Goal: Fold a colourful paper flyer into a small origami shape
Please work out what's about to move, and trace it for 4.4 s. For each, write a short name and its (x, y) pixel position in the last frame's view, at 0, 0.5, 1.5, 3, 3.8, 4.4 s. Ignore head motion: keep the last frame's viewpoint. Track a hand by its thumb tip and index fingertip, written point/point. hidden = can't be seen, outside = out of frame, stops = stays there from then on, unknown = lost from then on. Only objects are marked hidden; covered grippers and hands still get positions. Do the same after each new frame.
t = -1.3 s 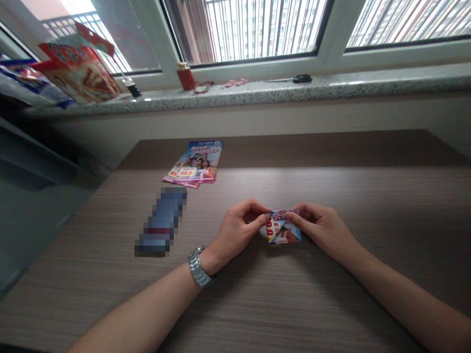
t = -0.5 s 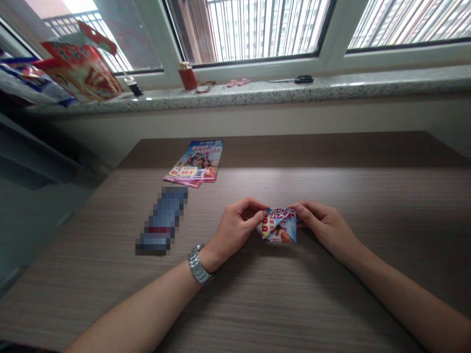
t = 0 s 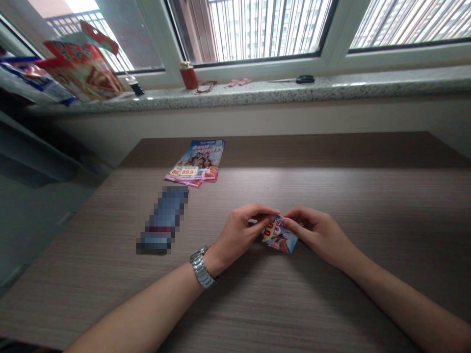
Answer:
small folded colourful paper flyer: (280, 233) (282, 228) (290, 226) (291, 227) (292, 227) (286, 219)
left hand: (274, 220)/(279, 216) (277, 218)/(279, 211) (281, 235)/(290, 223) (288, 246)/(293, 221) (285, 245)/(293, 223) (290, 244)/(289, 222)
right hand: (283, 223)/(279, 226) (285, 216)/(285, 221) (290, 209)/(291, 213) (295, 218)/(289, 208) (319, 218)/(303, 211) (300, 230)/(285, 214)

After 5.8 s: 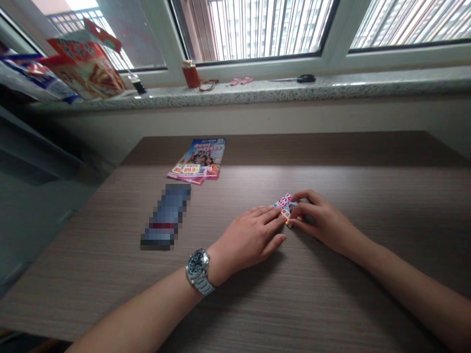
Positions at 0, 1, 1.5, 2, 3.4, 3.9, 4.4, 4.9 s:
left hand: (286, 238)/(290, 218) (286, 244)/(293, 223) (285, 243)/(292, 223) (287, 245)/(293, 225) (282, 241)/(286, 231) (278, 233)/(283, 221) (275, 223)/(280, 220) (278, 227)/(281, 222)
right hand: (291, 218)/(292, 219) (289, 199)/(290, 200) (289, 190)/(292, 193) (290, 205)/(291, 206) (296, 221)/(288, 212) (295, 230)/(282, 219) (302, 229)/(287, 216) (301, 215)/(291, 213)

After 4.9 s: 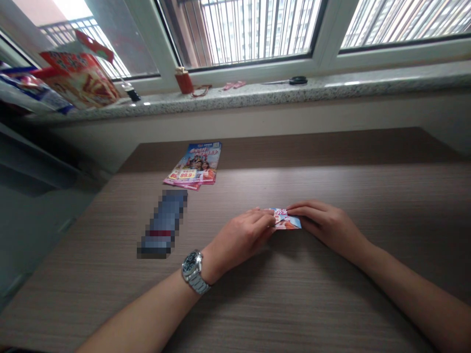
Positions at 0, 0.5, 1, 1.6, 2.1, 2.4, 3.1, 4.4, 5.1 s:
small folded colourful paper flyer: (283, 219) (283, 213) (278, 215) (276, 219) (277, 218) (277, 219) (278, 223) (278, 228) (279, 229)
left hand: (274, 232)/(278, 227) (265, 220)/(272, 218) (266, 219)/(268, 214) (266, 219)/(273, 206) (267, 221)/(276, 213) (268, 220)/(274, 215) (266, 219)/(267, 217) (274, 233)/(276, 225) (272, 233)/(277, 227)
right hand: (297, 218)/(287, 216) (300, 216)/(294, 213) (293, 216)/(289, 212) (289, 217)/(283, 210) (288, 217)/(280, 210) (289, 217)/(283, 212) (289, 223)/(283, 217) (290, 233)/(276, 227) (283, 230)/(278, 222)

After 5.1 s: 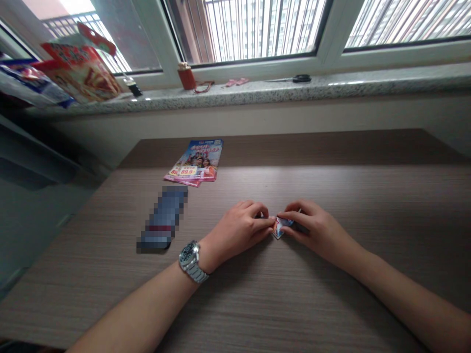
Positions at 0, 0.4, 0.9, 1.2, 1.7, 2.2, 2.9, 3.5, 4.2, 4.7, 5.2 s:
left hand: (273, 231)/(277, 224) (271, 224)/(271, 218) (273, 218)/(268, 206) (277, 224)/(279, 208) (277, 223)/(273, 210) (274, 220)/(279, 216) (275, 219)/(275, 215) (271, 216)/(272, 213) (272, 217)/(272, 214) (274, 218)/(270, 218) (275, 219)/(270, 218)
right hand: (283, 228)/(278, 220) (283, 228)/(280, 222) (284, 229)/(285, 222) (282, 229)/(279, 227) (286, 218)/(287, 218) (286, 222)/(284, 217) (287, 218)/(286, 218) (291, 216)/(284, 217) stops

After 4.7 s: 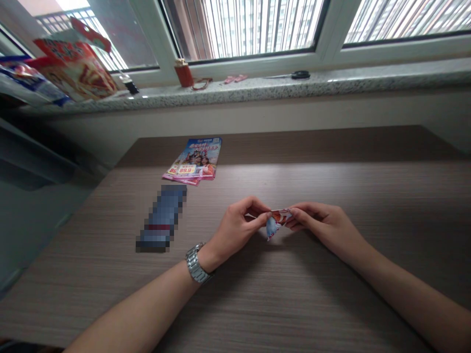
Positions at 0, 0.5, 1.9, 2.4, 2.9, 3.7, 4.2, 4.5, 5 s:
small folded colourful paper flyer: (277, 220) (279, 220) (284, 232) (281, 228) (282, 231) (282, 225) stops
left hand: (273, 216)/(269, 216) (274, 216)/(269, 216) (282, 225)/(278, 227) (279, 218)/(275, 221) (280, 224)/(281, 213) (275, 221)/(271, 220) (280, 222)/(280, 223) (276, 221)/(276, 222) (280, 222)/(278, 226)
right hand: (291, 212)/(284, 215) (290, 214)/(283, 218) (287, 225)/(283, 234) (284, 225)/(279, 234) (286, 228)/(282, 235) (289, 220)/(285, 224) stops

